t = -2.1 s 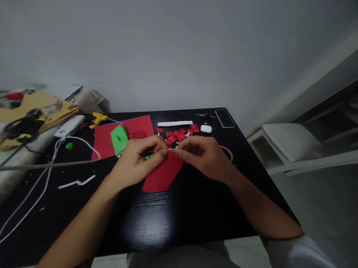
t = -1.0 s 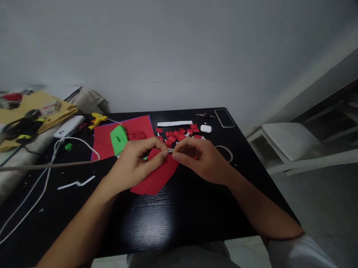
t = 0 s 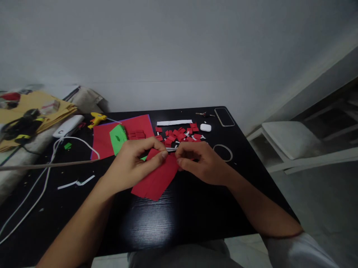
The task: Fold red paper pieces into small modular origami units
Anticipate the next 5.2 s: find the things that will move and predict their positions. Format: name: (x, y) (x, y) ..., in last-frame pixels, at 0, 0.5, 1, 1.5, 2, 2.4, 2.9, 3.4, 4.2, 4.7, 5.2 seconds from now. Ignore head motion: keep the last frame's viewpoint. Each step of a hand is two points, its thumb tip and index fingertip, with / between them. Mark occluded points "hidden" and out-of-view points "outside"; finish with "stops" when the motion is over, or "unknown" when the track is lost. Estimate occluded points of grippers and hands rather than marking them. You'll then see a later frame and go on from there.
large folded red paper: (157, 178) (153, 176) (155, 177) (158, 178) (147, 166) (167, 168) (169, 165) (168, 157) (167, 170) (172, 161) (172, 161)
left hand: (165, 153)/(164, 158) (163, 151)/(161, 155) (166, 153)/(164, 158) (169, 157)/(167, 162) (153, 139)/(151, 143) (161, 142)/(160, 147) (153, 139)/(153, 144) (161, 142)/(158, 145) (172, 153)/(167, 155) (171, 153)/(170, 154) (169, 153)/(166, 157)
right hand: (179, 162)/(182, 165) (175, 162)/(181, 164) (171, 162)/(172, 164) (173, 161)/(173, 165) (184, 150)/(186, 155) (175, 148)/(176, 151) (179, 145)/(180, 147) (181, 138)/(183, 141) (176, 148)/(176, 146) (178, 142)/(178, 144) (181, 138)/(180, 147)

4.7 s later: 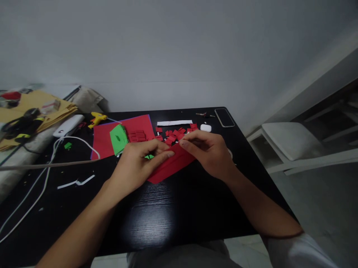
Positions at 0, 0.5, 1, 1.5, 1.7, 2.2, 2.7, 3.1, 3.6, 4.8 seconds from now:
large folded red paper: (173, 162) (173, 161) (167, 161) (163, 175) (167, 177) (170, 171) (169, 169) (174, 185) (174, 212) (177, 209)
left hand: (172, 153)/(170, 155) (170, 153)/(167, 157) (167, 151)/(164, 155) (166, 153)/(162, 158) (170, 153)/(166, 160) (167, 148)/(164, 153) (171, 149)/(168, 154) (173, 157)/(171, 163) (176, 185)/(174, 190) (175, 186)/(174, 190)
right hand: (179, 142)/(179, 144) (182, 139)/(181, 147) (177, 147)/(177, 151) (172, 161)/(171, 165) (174, 161)/(171, 166) (173, 156)/(168, 150) (173, 154)/(172, 155) (175, 161)/(178, 160) (177, 188)/(180, 188) (179, 186)/(181, 188)

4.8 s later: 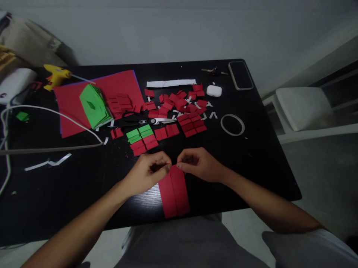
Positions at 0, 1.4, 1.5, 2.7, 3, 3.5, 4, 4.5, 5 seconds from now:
large folded red paper: (173, 191) (178, 195) (180, 195) (183, 194) (185, 187) (184, 189) (185, 187) (180, 189) (184, 186)
left hand: (171, 166)/(170, 170) (170, 170)/(170, 173) (169, 172)/(170, 175) (171, 171)/(172, 164) (168, 169)/(167, 162) (173, 165)/(170, 162) (170, 167)/(168, 163) (171, 163)/(170, 160) (169, 164)/(166, 161)
right hand: (176, 166)/(178, 167) (175, 172)/(173, 173) (176, 173)/(173, 174) (177, 172)/(174, 173) (179, 166)/(179, 167) (179, 167)/(178, 167) (179, 165)/(179, 166) (175, 165)/(175, 167) (179, 162)/(180, 164)

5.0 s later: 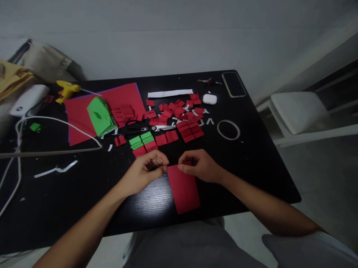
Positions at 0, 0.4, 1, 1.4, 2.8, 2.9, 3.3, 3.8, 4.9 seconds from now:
large folded red paper: (183, 189) (180, 191) (183, 188) (182, 185) (175, 178) (176, 177) (167, 142) (165, 132) (167, 152)
left hand: (169, 168)/(166, 165) (171, 167)/(170, 167) (168, 168)/(165, 175) (171, 170)/(166, 175) (164, 152)/(164, 151) (163, 151)/(164, 152) (154, 148)/(162, 158) (157, 148)/(162, 163) (164, 156)/(160, 161)
right hand: (179, 167)/(179, 168) (177, 168)/(177, 169) (178, 166)/(179, 168) (178, 163)/(179, 164) (181, 156)/(177, 149) (181, 153)/(178, 150) (182, 149)/(180, 151) (183, 149)/(179, 153) (177, 163)/(176, 158)

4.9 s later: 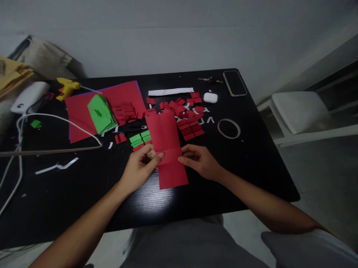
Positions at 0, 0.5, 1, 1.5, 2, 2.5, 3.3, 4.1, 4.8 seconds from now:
large folded red paper: (167, 150) (167, 148) (173, 153) (173, 153) (177, 167) (178, 173) (175, 169) (172, 168) (173, 165)
left hand: (164, 154)/(160, 159) (169, 160)/(164, 152) (168, 156)/(164, 155) (168, 157)/(165, 153) (160, 159)/(169, 164) (163, 157)/(164, 151) (165, 155)/(167, 150) (167, 157)/(164, 163) (165, 154)/(166, 157)
right hand: (177, 161)/(176, 156) (177, 159)/(178, 158) (178, 156)/(180, 153) (178, 158)/(179, 149) (184, 150)/(177, 154) (178, 158)/(181, 152) (175, 169)/(173, 147) (176, 160)/(177, 158) (185, 146)/(177, 156)

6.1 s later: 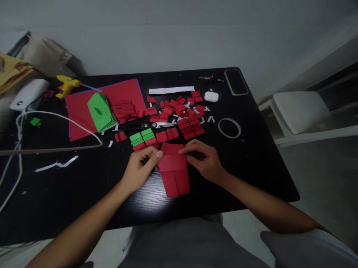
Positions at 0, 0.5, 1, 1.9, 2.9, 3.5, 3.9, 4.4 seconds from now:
large folded red paper: (174, 170) (175, 166) (177, 175) (175, 176) (174, 182) (169, 181) (169, 179) (170, 176)
left hand: (162, 152)/(158, 165) (168, 156)/(163, 157) (169, 159)/(164, 164) (164, 158)/(170, 158) (171, 161)/(170, 164) (171, 158)/(170, 162) (173, 158)/(169, 162) (170, 153)/(167, 159)
right hand: (184, 155)/(179, 154) (177, 158)/(179, 146) (175, 160)/(176, 154) (187, 153)/(177, 149) (174, 161)/(176, 162) (174, 160)/(177, 161) (175, 159)/(176, 159) (174, 163)/(176, 162)

